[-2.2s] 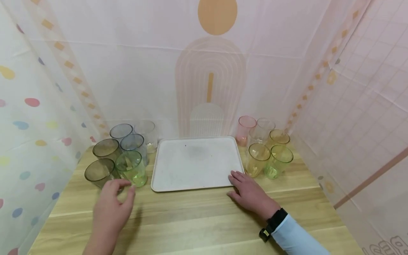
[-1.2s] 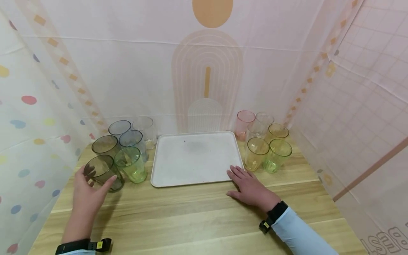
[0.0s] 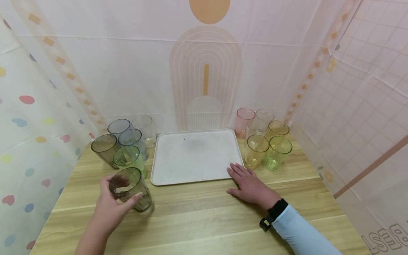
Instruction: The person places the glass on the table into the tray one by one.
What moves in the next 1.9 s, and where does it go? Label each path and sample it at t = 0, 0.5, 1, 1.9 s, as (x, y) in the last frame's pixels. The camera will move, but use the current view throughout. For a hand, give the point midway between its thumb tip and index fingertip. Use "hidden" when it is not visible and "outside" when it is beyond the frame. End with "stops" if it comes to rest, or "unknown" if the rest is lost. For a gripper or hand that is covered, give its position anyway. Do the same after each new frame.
smoky gray glass: (132, 191) (164, 171) (166, 143) (166, 123)
left hand: (124, 183) (155, 164) (157, 138) (156, 119)

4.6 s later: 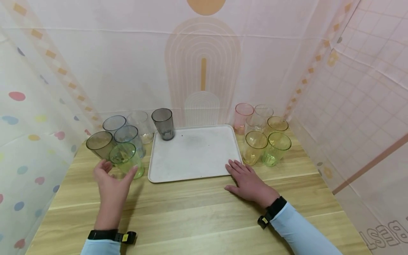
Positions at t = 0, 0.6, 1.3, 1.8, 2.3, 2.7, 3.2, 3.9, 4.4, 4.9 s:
green glass: (127, 161) (127, 160) (131, 155) (153, 144) (160, 137) stops
left hand: (113, 162) (119, 156) (124, 151) (144, 141) (152, 134) (152, 135) (152, 136) (147, 145) (105, 158) (95, 146)

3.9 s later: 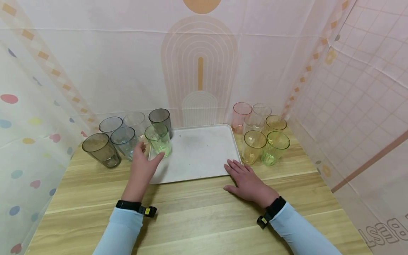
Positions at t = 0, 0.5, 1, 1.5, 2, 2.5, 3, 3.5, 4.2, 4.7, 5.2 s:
smoky gray glass: (102, 150) (102, 150) (101, 150) (100, 153) (119, 159) (148, 157) (155, 158) stops
left hand: (144, 146) (102, 160) (91, 148) (93, 149) (112, 155) (139, 153) (147, 156) (147, 157) (149, 167) stops

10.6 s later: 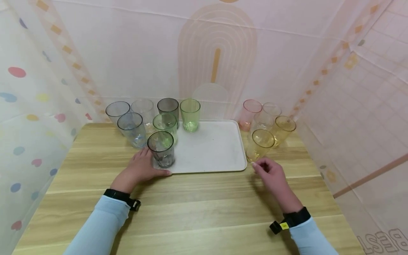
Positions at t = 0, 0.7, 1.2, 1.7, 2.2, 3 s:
amber glass: (260, 145) (260, 145) (260, 145) (262, 142) (240, 135) (194, 129)
right hand: (244, 164) (253, 141) (252, 141) (253, 138) (231, 131) (186, 124)

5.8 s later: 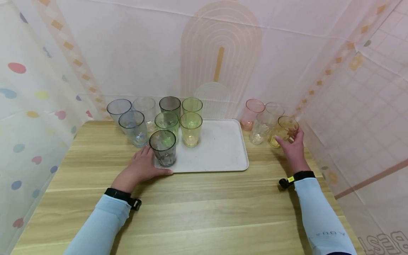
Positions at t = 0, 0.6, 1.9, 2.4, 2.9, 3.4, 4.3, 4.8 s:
amber glass: (284, 132) (286, 135) (208, 147) (194, 148) (190, 149) stops
right hand: (275, 130) (276, 131) (199, 145) (184, 145) (180, 147) (180, 147) (232, 137) (256, 127)

